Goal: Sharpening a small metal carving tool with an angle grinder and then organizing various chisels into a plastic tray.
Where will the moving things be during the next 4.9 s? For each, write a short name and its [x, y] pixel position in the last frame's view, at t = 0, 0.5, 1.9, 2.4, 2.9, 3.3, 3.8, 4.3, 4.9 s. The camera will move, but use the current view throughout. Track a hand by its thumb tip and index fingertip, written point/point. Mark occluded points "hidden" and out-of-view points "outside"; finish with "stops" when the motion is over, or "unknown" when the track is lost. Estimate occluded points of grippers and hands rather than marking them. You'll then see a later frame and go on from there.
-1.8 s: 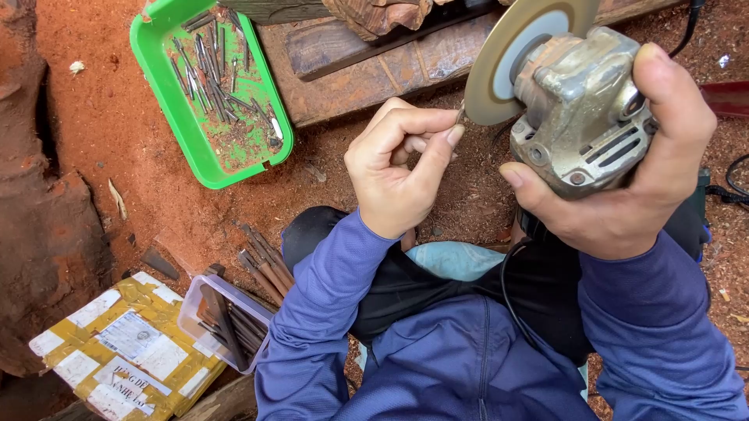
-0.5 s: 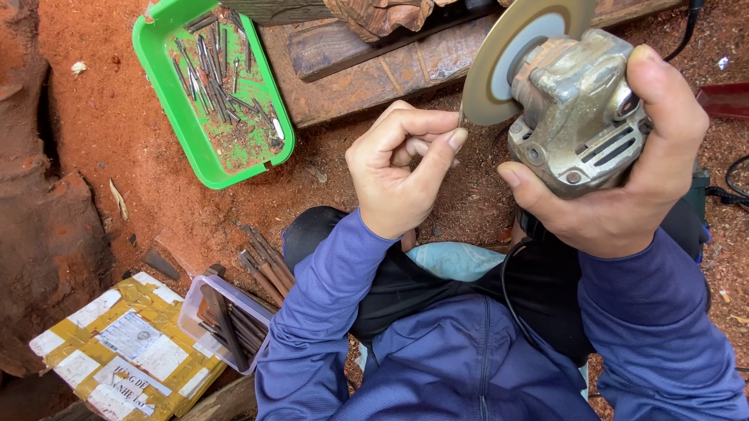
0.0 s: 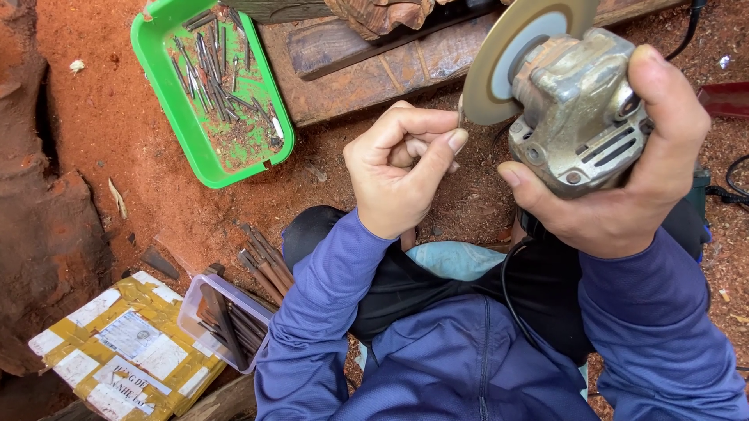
angle grinder with yellow disc: [577, 119] [592, 114] [583, 117] [571, 119] [575, 118] [590, 115] [574, 121] [560, 119] [559, 122]
right hand: [507, 164]/[653, 63] [522, 161]/[675, 57] [512, 159]/[661, 62] [504, 162]/[645, 71] [507, 164]/[649, 68] [518, 160]/[675, 64] [508, 157]/[653, 63] [501, 158]/[625, 61] [500, 158]/[623, 61]

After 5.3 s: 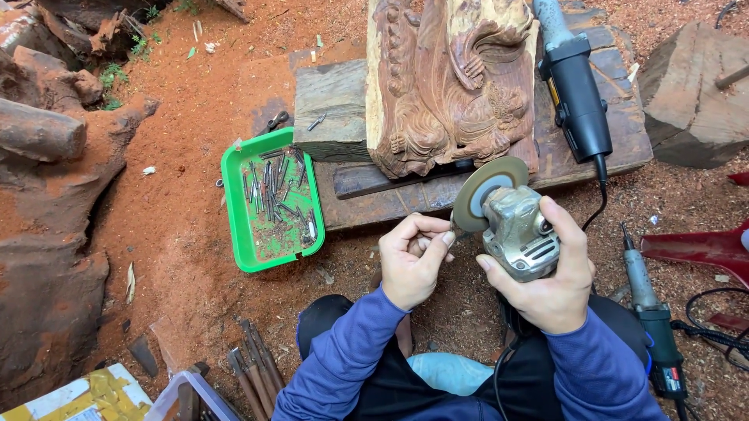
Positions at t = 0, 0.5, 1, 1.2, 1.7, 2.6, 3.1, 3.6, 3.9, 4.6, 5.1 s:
angle grinder with yellow disc: [520, 236] [523, 235] [520, 236] [523, 237] [524, 237] [583, 244] [577, 240] [534, 241] [529, 240] [598, 260] [568, 278]
small pointed metal carving bit: [452, 225] [449, 220] [452, 226] [451, 224] [452, 224] [445, 221] [449, 222] [452, 225] [453, 225] [523, 255] [458, 233]
left hand: [450, 233]/[449, 229] [445, 231]/[446, 226] [447, 232]/[447, 229] [445, 232]/[446, 229] [445, 231]/[448, 228] [446, 237]/[445, 229] [448, 236]/[447, 228] [449, 234]/[447, 230] [451, 234]/[448, 229] [524, 270]/[523, 270] [460, 247]/[456, 244]
right hand: [484, 258]/[549, 204] [487, 260]/[555, 203] [485, 262]/[549, 206] [487, 263]/[553, 205] [488, 263]/[554, 205] [564, 244]/[650, 186] [542, 250]/[632, 198] [496, 264]/[569, 210] [493, 265]/[563, 211] [599, 251]/[695, 208] [550, 273]/[648, 226]

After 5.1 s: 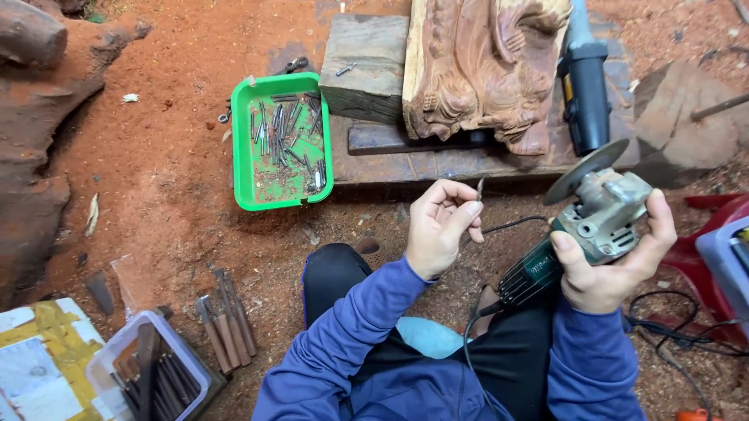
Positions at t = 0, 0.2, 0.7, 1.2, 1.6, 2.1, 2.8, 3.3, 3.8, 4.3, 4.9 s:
angle grinder with yellow disc: [577, 237] [555, 225] [550, 214] [544, 217] [540, 217] [540, 218] [538, 218] [541, 218] [538, 219] [538, 218] [563, 217]
small pointed metal carving bit: [479, 192] [473, 194] [468, 196] [472, 196] [475, 198] [476, 200] [473, 201] [472, 199] [472, 201] [470, 199] [463, 196]
left hand: [478, 205]/[474, 201] [470, 207]/[469, 201] [464, 206]/[464, 202] [469, 206]/[467, 202] [471, 208]/[470, 202] [471, 207]/[470, 203] [468, 207]/[469, 203] [465, 205]/[466, 202] [466, 206]/[467, 201] [465, 206]/[464, 202] [461, 207]/[459, 202]
right hand: [560, 232]/[657, 196] [523, 235]/[608, 192] [510, 234]/[594, 188] [505, 238]/[586, 197] [501, 240]/[581, 198] [499, 241]/[578, 199] [500, 241]/[577, 198] [501, 239]/[579, 198] [498, 241]/[574, 197] [497, 239]/[573, 196] [532, 230]/[614, 184]

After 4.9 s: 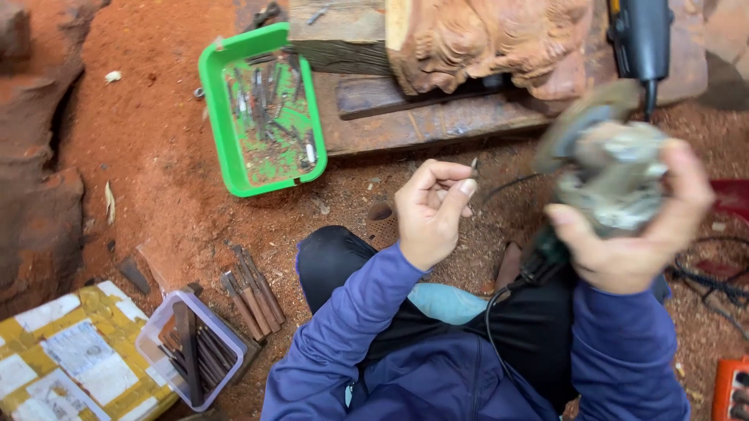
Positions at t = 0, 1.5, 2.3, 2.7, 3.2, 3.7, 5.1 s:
angle grinder with yellow disc: [599, 193] outside outside outside outside [724, 242] [588, 160]
small pointed metal carving bit: [473, 168] outside hidden hidden hidden hidden hidden
small pointed metal carving bit: hidden hidden hidden hidden outside [528, 232] [484, 135]
left hand: [470, 183]/[468, 176] outside outside outside outside [518, 260]/[523, 237] [481, 150]/[478, 142]
right hand: [558, 208]/[675, 149] outside outside outside outside outside [537, 181]/[648, 114]

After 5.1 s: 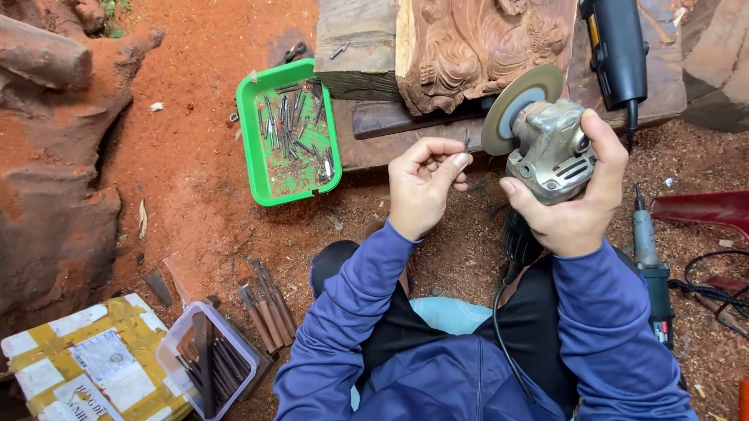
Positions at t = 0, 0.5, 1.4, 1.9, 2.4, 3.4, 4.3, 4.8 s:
right hand: [508, 179]/[590, 118] [500, 179]/[578, 119] [500, 185]/[581, 123] [503, 184]/[586, 121] [498, 189]/[578, 125] [499, 187]/[578, 123] [495, 187]/[570, 126] [495, 186]/[570, 127]

